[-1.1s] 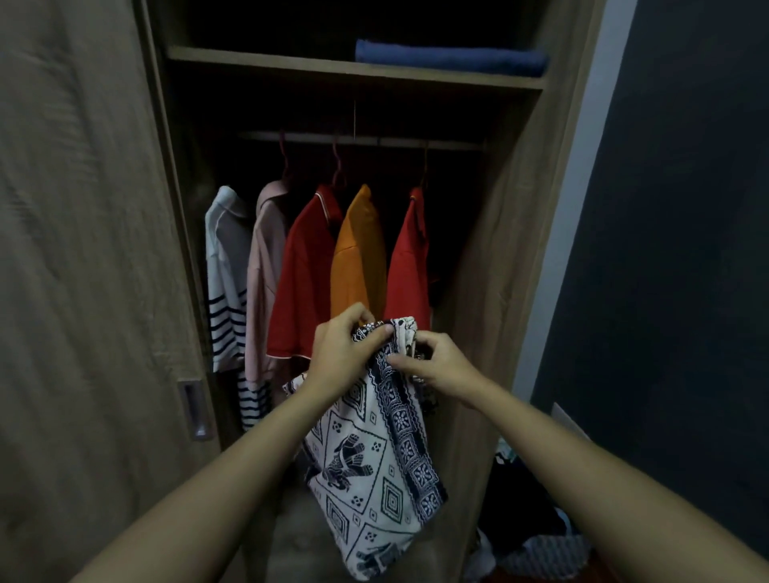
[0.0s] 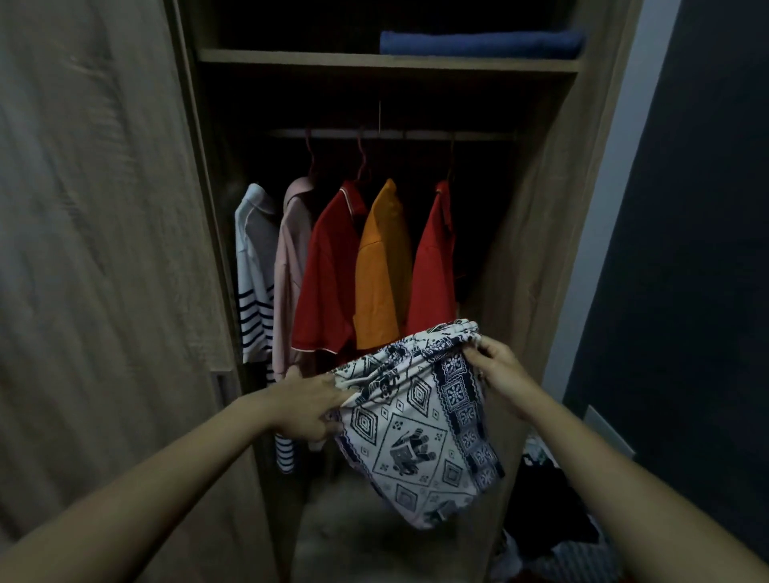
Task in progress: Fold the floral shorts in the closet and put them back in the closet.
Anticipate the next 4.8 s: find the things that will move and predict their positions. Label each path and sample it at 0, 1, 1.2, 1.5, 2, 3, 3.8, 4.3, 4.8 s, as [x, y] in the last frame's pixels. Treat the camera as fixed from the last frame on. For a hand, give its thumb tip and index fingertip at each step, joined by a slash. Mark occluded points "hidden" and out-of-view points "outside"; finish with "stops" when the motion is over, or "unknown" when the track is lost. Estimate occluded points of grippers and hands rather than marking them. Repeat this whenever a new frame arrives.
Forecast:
black and white patterned shorts: [415, 423] [356, 401] [352, 385] [360, 394] [361, 434] [405, 411] [428, 348] [385, 189] outside
left hand: [341, 426]/[351, 400] [321, 332]/[309, 259] [316, 330]/[312, 293] [321, 325]/[310, 293] [317, 374]/[307, 335] [348, 387]/[357, 358] [372, 320]/[422, 278] [344, 199]/[328, 206] outside
right hand: [461, 349]/[452, 347] [443, 338]/[429, 331] [438, 335]/[422, 328] [438, 334]/[424, 327] [415, 389]/[431, 367] [429, 373]/[430, 387] [502, 333]/[474, 316] [435, 206]/[455, 202] outside

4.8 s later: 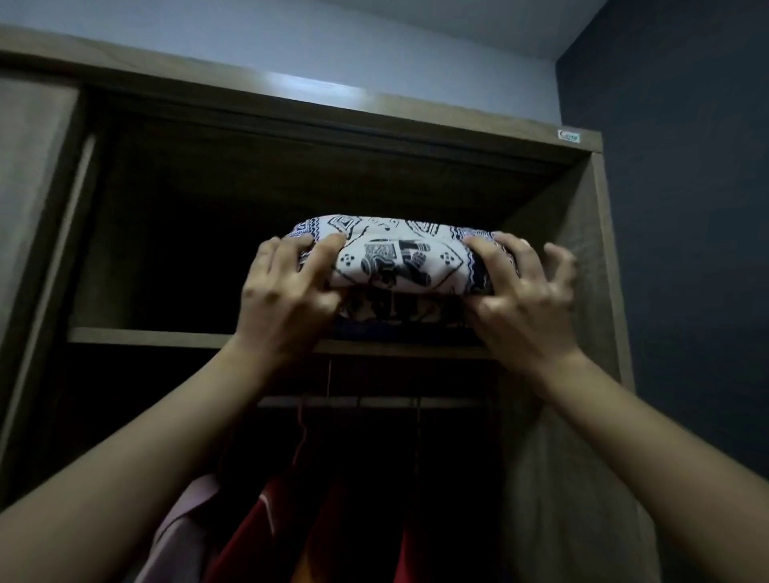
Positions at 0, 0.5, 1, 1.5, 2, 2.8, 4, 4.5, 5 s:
black and white patterned shorts: [394, 264] [434, 299] [440, 300] [444, 304] [434, 306] hidden hidden hidden hidden
wooden sliding closet door: [22, 204] [22, 204] [22, 204] [22, 204] [22, 204] [22, 204] outside outside outside
left hand: [334, 271]/[323, 252] [377, 312]/[408, 302] [384, 296]/[411, 274] [385, 308]/[399, 293] [393, 267]/[383, 248] outside outside outside outside
right hand: [469, 278]/[472, 277] [494, 313]/[476, 308] [501, 301]/[477, 277] [520, 322]/[505, 304] [491, 311]/[479, 262] unknown

